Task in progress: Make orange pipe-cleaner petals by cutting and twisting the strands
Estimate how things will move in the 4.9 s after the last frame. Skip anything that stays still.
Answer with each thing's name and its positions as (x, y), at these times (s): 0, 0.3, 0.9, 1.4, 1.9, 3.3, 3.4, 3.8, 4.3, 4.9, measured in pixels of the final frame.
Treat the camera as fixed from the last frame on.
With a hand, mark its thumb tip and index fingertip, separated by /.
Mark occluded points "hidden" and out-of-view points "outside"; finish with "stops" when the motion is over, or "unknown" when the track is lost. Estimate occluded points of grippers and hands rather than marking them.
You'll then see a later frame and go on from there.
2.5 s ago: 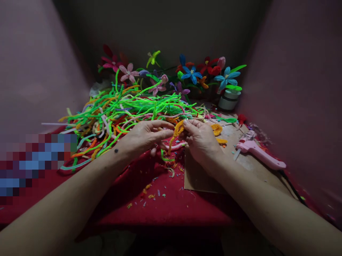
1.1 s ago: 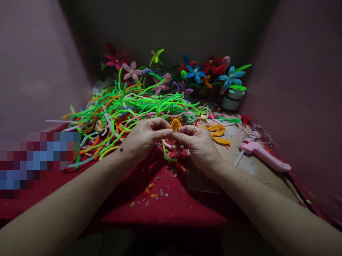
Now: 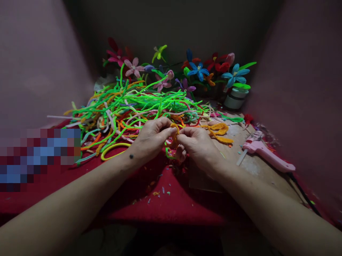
orange pipe-cleaner petal: (177, 132) (176, 132) (176, 131) (174, 129) (176, 133) (171, 135) (171, 136) (172, 136) (174, 135) (172, 133)
left hand: (178, 130)/(174, 136) (178, 127)/(176, 133) (179, 129)/(177, 135) (177, 129)/(173, 136) (179, 129)/(171, 134) (173, 126)/(169, 130) (173, 128)/(169, 132) (177, 129)/(174, 134) (178, 129)/(174, 134) (179, 134)/(175, 138)
right hand: (177, 140)/(177, 142) (177, 139)/(177, 139) (177, 138)/(177, 145) (173, 138)/(175, 146) (177, 139)/(176, 146) (170, 140)/(174, 149) (169, 142)/(173, 150) (171, 141)/(177, 147) stops

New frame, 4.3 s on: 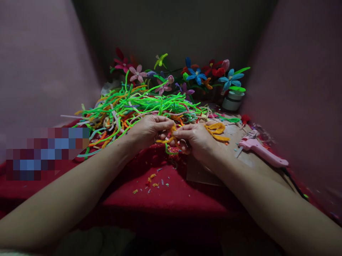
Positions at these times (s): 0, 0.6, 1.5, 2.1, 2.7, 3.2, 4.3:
orange pipe-cleaner petal: (173, 132) (171, 130) (180, 121) (179, 118) (179, 121) (176, 121) (179, 124)
left hand: (176, 126)/(173, 131) (178, 131)/(174, 135) (177, 124)/(173, 129) (179, 125)/(177, 124) (180, 126)/(178, 127) (179, 124)/(177, 127) (181, 128)/(178, 130)
right hand: (172, 135)/(176, 139) (173, 137)/(176, 141) (177, 123)/(180, 131) (179, 121)/(183, 126) (181, 126)/(186, 133) (179, 125)/(183, 129) (181, 128)/(186, 128)

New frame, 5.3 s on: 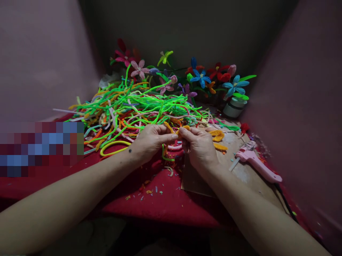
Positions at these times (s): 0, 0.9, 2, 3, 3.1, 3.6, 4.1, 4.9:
orange pipe-cleaner petal: (177, 132) (178, 130) (183, 130) (178, 135) (178, 133) (172, 137) (173, 151) (171, 145)
left hand: (183, 137)/(178, 141) (176, 131)/(174, 132) (181, 140)/(177, 145) (174, 135)/(175, 134) (175, 137)/(176, 136) (175, 138)/(174, 141) (174, 134)/(172, 139) (174, 135)/(175, 135)
right hand: (179, 128)/(183, 137) (175, 132)/(176, 135) (177, 132)/(182, 137) (172, 138)/(176, 142) (170, 139)/(172, 141) (167, 145)/(174, 152) (167, 146)/(175, 152) (165, 145)/(173, 152)

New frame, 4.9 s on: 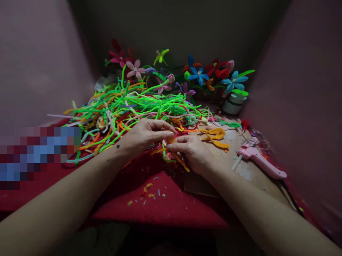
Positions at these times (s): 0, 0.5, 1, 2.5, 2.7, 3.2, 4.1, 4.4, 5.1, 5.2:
orange pipe-cleaner petal: (172, 146) (171, 150) (169, 149) (171, 142) (170, 142) (172, 140) (182, 129) (183, 129) (179, 131) (180, 131)
left hand: (174, 135)/(175, 136) (174, 136)/(171, 141) (174, 135)/(171, 139) (173, 132)/(172, 135) (172, 130)/(171, 134) (175, 135)/(172, 138) (177, 135)/(175, 135) (182, 151)/(175, 155) (176, 131)/(174, 134) (176, 131)/(172, 136)
right hand: (165, 146)/(174, 153) (165, 146)/(173, 154) (166, 145)/(168, 150) (168, 146)/(170, 150) (173, 145)/(170, 145) (171, 143)/(169, 146) (181, 130)/(183, 134) (182, 129)/(185, 134) (178, 134)/(181, 137) (178, 135)/(180, 136)

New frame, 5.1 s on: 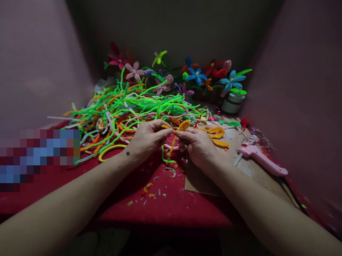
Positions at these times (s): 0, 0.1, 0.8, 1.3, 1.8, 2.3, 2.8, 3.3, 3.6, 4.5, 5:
orange pipe-cleaner petal: (178, 130) (179, 130) (179, 131) (174, 130) (176, 131) (176, 132) (174, 132) (175, 133) (176, 132) (177, 137) (174, 132)
left hand: (175, 130)/(174, 133) (175, 130)/(172, 135) (177, 130)/(173, 136) (178, 137)/(174, 137) (176, 134)/(174, 137) (177, 136)/(175, 139) (175, 137)/(173, 139) (175, 138)/(174, 139) (175, 138)/(175, 139) (175, 141)/(178, 143) (173, 136)/(171, 136)
right hand: (177, 133)/(180, 136) (177, 133)/(179, 135) (177, 134)/(179, 137) (177, 133)/(180, 135) (177, 136)/(181, 140) (179, 138)/(181, 142) (175, 135)/(176, 137) (176, 136)/(176, 136) (177, 135)/(177, 136) (182, 141)/(183, 140) (184, 136)/(185, 136)

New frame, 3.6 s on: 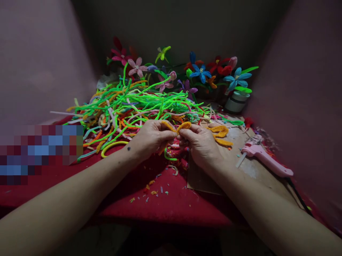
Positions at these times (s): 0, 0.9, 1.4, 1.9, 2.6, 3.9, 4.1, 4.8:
orange pipe-cleaner petal: (179, 129) (180, 135) (177, 129) (179, 130) (181, 128) (175, 140) (175, 141) (183, 130)
left hand: (178, 136)/(178, 136) (178, 138)/(180, 141) (176, 134)/(174, 134) (179, 135)/(177, 136) (174, 128)/(175, 120) (176, 128)/(175, 132) (176, 129)/(176, 130) (177, 131)/(175, 129)
right hand: (180, 133)/(180, 133) (185, 138)/(187, 137) (187, 133)/(188, 134) (178, 132)/(180, 136) (177, 129)/(180, 131) (173, 144)/(179, 149) (174, 144)/(178, 148) (181, 132)/(185, 135)

